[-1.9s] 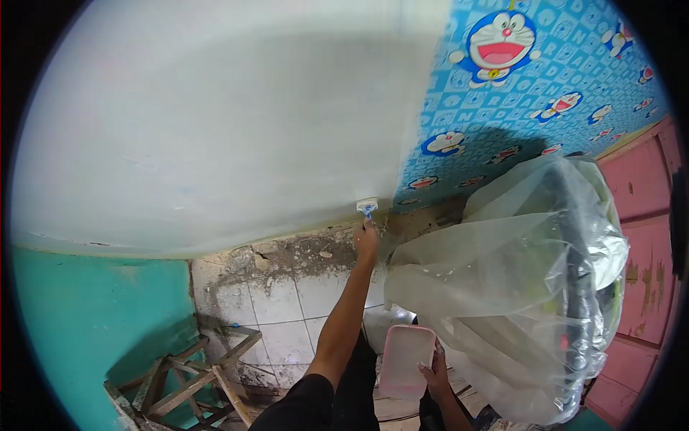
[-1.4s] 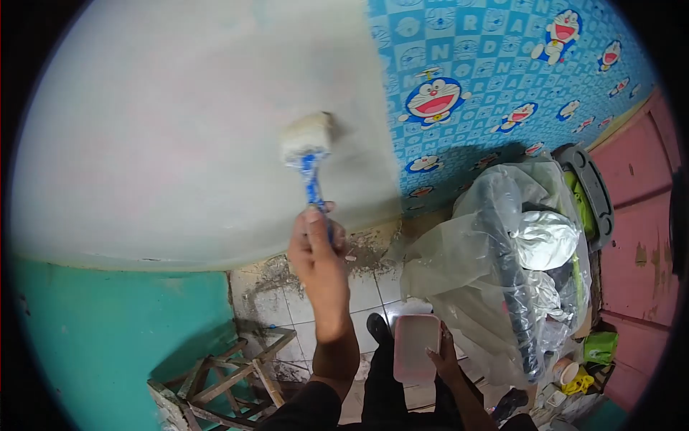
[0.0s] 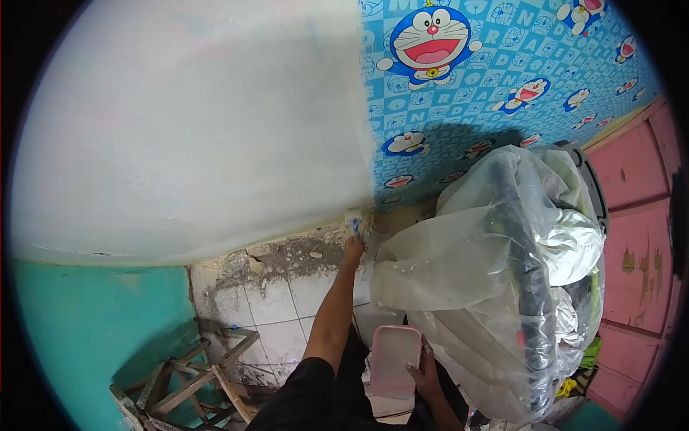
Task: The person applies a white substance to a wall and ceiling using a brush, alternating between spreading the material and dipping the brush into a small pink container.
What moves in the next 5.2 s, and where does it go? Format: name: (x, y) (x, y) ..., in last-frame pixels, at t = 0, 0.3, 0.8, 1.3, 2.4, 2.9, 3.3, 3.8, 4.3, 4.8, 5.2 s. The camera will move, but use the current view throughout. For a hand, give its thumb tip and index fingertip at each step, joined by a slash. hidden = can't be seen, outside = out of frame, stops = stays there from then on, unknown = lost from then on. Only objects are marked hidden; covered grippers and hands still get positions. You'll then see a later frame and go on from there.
paintbrush with blue handle: (355, 224) (343, 191) (227, 40) (362, 190) (361, 213) (351, 223) (342, 213) (242, 201) (330, 215) (338, 222) (310, 206)
pink rectangular plastic container: (395, 361) (400, 372) (406, 384) (405, 377) (385, 362) (389, 358) (387, 363) (380, 377) (384, 376) (389, 374) (382, 378)
left hand: (359, 233)/(363, 238) (341, 205)/(352, 212) (250, 131)/(293, 126) (363, 213)/(367, 217) (365, 216)/(370, 220) (356, 236)/(363, 240) (344, 225)/(351, 229) (251, 243)/(270, 233) (331, 236)/(336, 239) (340, 232)/(346, 236) (310, 232)/(324, 235)
right hand: (405, 366)/(422, 337) (411, 378)/(428, 344) (414, 390)/(434, 354) (416, 381)/(431, 351) (393, 367)/(412, 336) (398, 363)/(415, 332) (395, 369)/(411, 338) (391, 381)/(403, 347) (394, 379)/(405, 347) (398, 379)/(411, 350) (391, 382)/(403, 350)

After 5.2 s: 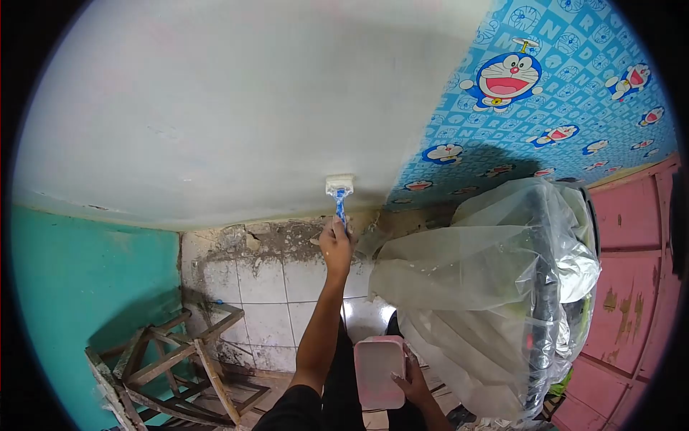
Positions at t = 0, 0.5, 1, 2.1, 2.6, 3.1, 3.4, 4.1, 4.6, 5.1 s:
paintbrush with blue handle: (340, 194) (343, 203) (327, 184) (329, 172) hidden (319, 163) hidden (334, 181) (241, 101) (286, 156)
pink rectangular plastic container: (381, 372) (380, 373) (380, 378) (400, 390) (404, 389) (422, 395) (421, 394) (422, 392) (413, 391) (407, 386)
left hand: (336, 219)/(349, 224) (342, 224)/(347, 229) (327, 202)/(340, 209) (319, 189)/(337, 195) outside (313, 188)/(330, 198) unknown
right hand: (390, 376)/(404, 347) (387, 378)/(401, 350) (391, 381)/(406, 348) (411, 392)/(424, 357) (418, 392)/(433, 353) (438, 396)/(460, 353) (439, 396)/(460, 352) (438, 396)/(458, 352) (430, 394)/(450, 352) (423, 390)/(445, 349)

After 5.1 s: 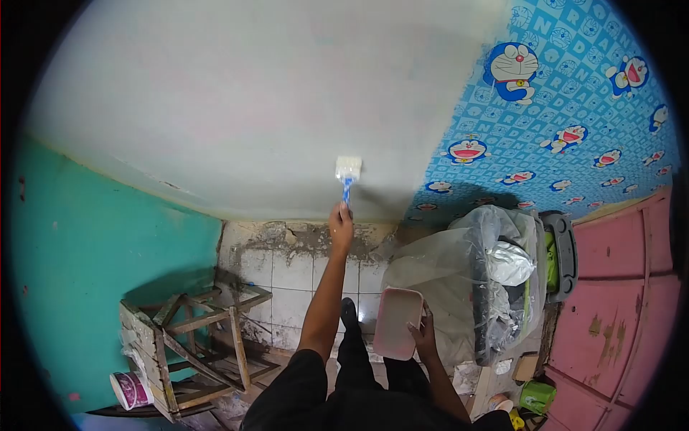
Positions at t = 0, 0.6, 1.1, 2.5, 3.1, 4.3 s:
paintbrush with blue handle: (348, 180) (329, 280) (299, 314) (285, 309) (322, 207) (321, 157)
pink rectangular plastic container: (398, 323) (383, 311) (351, 312) (344, 300) (397, 256) (395, 260)
left hand: (344, 203)/(349, 212) (306, 289)/(305, 301) (291, 303)/(282, 303) (254, 315)/(264, 325) (316, 233)/(319, 237) (312, 178)/(320, 187)
right hand: (408, 326)/(424, 303) (395, 313)/(414, 288) (361, 315)/(382, 289) (358, 308)/(374, 283) (412, 259)/(424, 239) (409, 261)/(424, 242)

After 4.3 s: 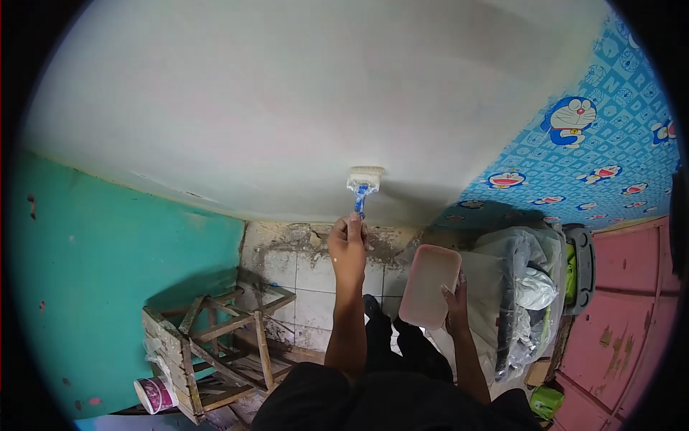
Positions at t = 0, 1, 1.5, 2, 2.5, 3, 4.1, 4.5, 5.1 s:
paintbrush with blue handle: (363, 191) (347, 206) (316, 189) (346, 205) (251, 116) (376, 217) (344, 147) (384, 219) (380, 197)
pink rectangular plastic container: (430, 287) (417, 297) (410, 300) (420, 299) (418, 298) (430, 301) (445, 301) (446, 310) (449, 324)
left hand: (354, 215)/(362, 223) (341, 222)/(348, 230) (313, 215)/(324, 219) (339, 221)/(344, 229) (252, 172)/(278, 165) (372, 235)/(374, 243) (346, 191)/(359, 193) (382, 238)/(386, 242) (365, 216)/(377, 219)
right hand: (443, 289)/(457, 268) (429, 298)/(444, 275) (422, 301)/(437, 277) (432, 300)/(448, 277) (430, 300)/(446, 275) (442, 304)/(458, 281) (457, 306)/(474, 283) (457, 313)/(473, 291) (460, 328)/(478, 305)

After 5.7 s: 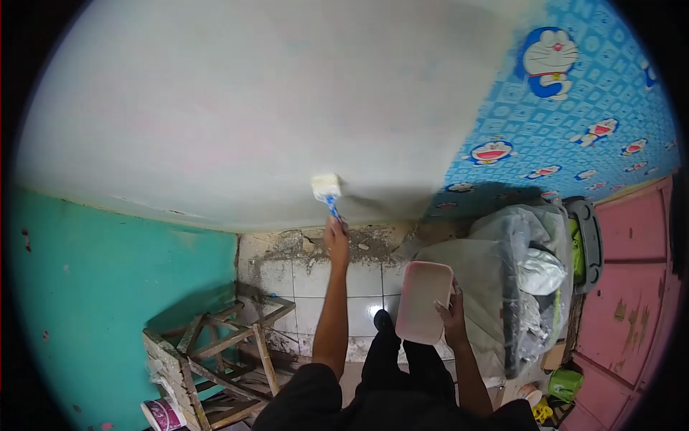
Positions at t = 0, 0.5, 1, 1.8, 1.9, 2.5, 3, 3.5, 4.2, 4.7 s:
paintbrush with blue handle: (331, 199) (361, 220) (326, 198) (357, 219) (347, 215) (326, 210) (340, 252) (319, 283) (345, 283) (349, 290)
pink rectangular plastic container: (424, 303) (413, 307) (416, 305) (416, 301) (413, 300) (392, 307) (379, 306) (367, 296) (366, 298) (376, 293)
left hand: (333, 220)/(344, 224) (359, 231)/(362, 240) (326, 225)/(340, 230) (354, 230)/(358, 238) (342, 228)/(350, 238) (326, 226)/(332, 232) (334, 269)/(338, 274) (302, 288)/(302, 289) (343, 281)/(339, 282) (321, 288)/(329, 298)
right hand: (437, 306)/(455, 278) (422, 309)/(437, 288) (425, 307)/(438, 286) (425, 304)/(438, 285) (422, 304)/(436, 284) (401, 307)/(416, 286) (387, 306)/(402, 283) (377, 295)/(390, 275) (376, 297)/(390, 277) (388, 293)/(401, 276)

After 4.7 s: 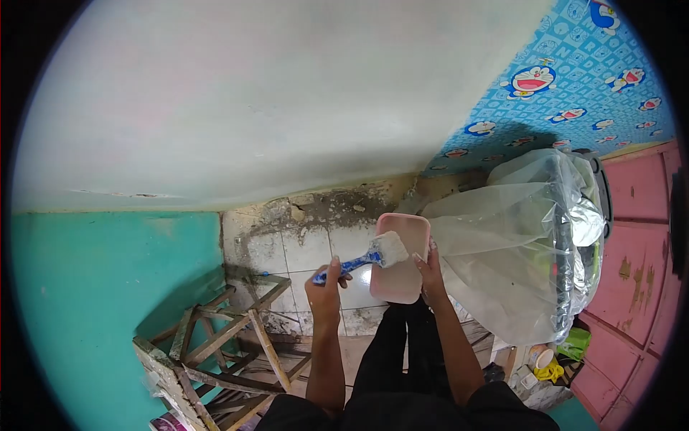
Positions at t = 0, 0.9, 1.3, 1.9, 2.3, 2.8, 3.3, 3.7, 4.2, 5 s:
paintbrush with blue handle: (370, 259) (377, 272) (369, 241) (356, 166) (366, 178) (361, 177) (319, 162) (348, 182) (348, 183) (332, 158)
pink rectangular plastic container: (399, 259) (421, 246) (428, 250) (438, 252) (434, 254) (422, 259) (413, 264) (404, 264) (401, 268) (412, 291)
left hand: (334, 260)/(345, 272) (368, 298)/(370, 294) (368, 264)/(366, 264) (361, 184)/(367, 188) (368, 189)/(370, 194) (359, 184)/(364, 190) (323, 183)/(333, 183) (351, 192)/(353, 198) (346, 190)/(351, 197) (335, 174)/(344, 181)
right hand: (415, 256)/(427, 234) (435, 248)/(443, 232) (445, 253)/(452, 237) (452, 257)/(460, 240) (444, 258)/(453, 241) (431, 262)/(444, 242) (423, 267)/(436, 244) (413, 266)/(424, 243) (411, 270)/(422, 245) (422, 294)/(434, 265)

